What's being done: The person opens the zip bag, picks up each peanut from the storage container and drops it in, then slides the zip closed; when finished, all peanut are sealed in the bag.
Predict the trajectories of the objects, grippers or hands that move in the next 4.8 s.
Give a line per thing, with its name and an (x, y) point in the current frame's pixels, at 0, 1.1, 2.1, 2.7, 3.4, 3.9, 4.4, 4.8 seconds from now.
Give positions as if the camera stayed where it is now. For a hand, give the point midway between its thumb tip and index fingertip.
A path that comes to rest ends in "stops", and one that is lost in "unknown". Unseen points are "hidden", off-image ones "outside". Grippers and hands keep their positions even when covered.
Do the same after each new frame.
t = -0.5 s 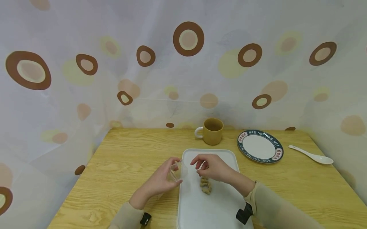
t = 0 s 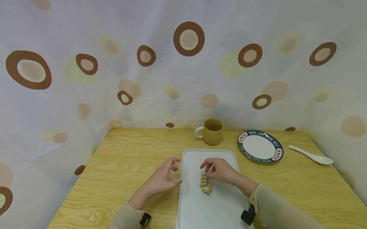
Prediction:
peanut in shell: (205, 177) (206, 176) (209, 173) (198, 165) (183, 168) hidden hidden hidden
right hand: (207, 170) (211, 174) (213, 170) (203, 163) (189, 167) (193, 166) (204, 170) (209, 175)

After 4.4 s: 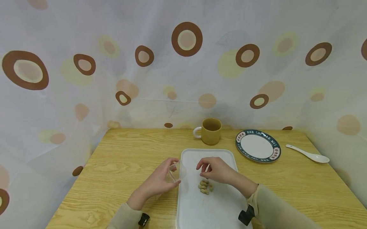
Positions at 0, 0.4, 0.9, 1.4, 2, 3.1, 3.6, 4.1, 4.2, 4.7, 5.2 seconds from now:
peanut in shell: (211, 187) (211, 187) (211, 187) (211, 187) (212, 185) (194, 166) (183, 165) hidden hidden hidden hidden
right hand: (203, 170) (207, 175) (211, 177) (211, 179) (213, 177) (197, 162) (188, 162) (196, 162) (199, 164) (208, 171) (209, 175)

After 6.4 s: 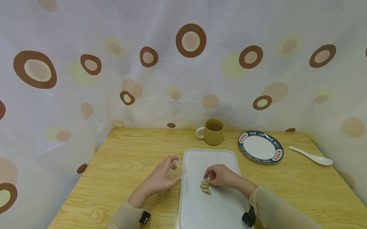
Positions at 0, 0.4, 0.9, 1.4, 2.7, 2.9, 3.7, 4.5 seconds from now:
peanut in shell: (207, 181) (207, 174) (199, 165) (187, 161) hidden hidden hidden hidden
right hand: (211, 178) (211, 171) (202, 163) (192, 161) (205, 169) (207, 172) (208, 178) (207, 179)

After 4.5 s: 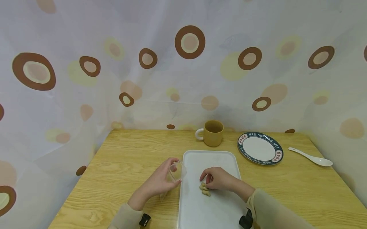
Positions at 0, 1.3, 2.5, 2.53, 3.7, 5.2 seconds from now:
peanut in shell: (204, 184) (197, 166) hidden hidden hidden hidden
right hand: (207, 181) (201, 165) (195, 164) (195, 165) (206, 180) (207, 182)

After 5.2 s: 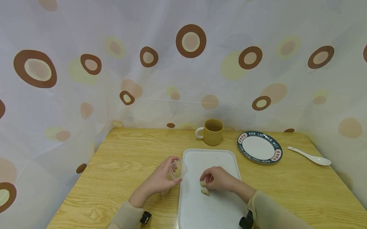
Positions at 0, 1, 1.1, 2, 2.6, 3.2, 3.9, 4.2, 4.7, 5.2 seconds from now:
peanut in shell: (203, 184) (196, 166) (194, 165) hidden hidden hidden hidden hidden hidden hidden
peanut in shell: (205, 191) (205, 191) (205, 191) (205, 191) (205, 191) (205, 191) (204, 192) (204, 191) (205, 186) (200, 170)
right hand: (207, 181) (200, 164) (199, 163) (190, 163) (202, 168) (206, 178) (206, 186) (206, 187) (208, 182) (201, 168)

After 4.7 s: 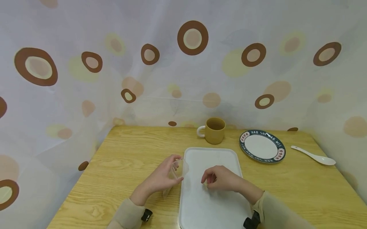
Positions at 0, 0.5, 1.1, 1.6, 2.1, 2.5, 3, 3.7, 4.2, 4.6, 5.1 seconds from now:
clear zip bag: (177, 174) (177, 174) (178, 174) (177, 172) (178, 167) (182, 164) (189, 162) (199, 168) stops
peanut in shell: (206, 185) (201, 169) (192, 163) hidden hidden hidden hidden hidden hidden hidden hidden
left hand: (187, 166) (188, 165) (188, 165) (187, 162) (188, 157) (190, 155) (196, 155) (194, 151) (194, 155) stops
right hand: (209, 181) (203, 167) (194, 160) (191, 160) (191, 164) (191, 166) (196, 169) (209, 154) (213, 150) (215, 153) (214, 154)

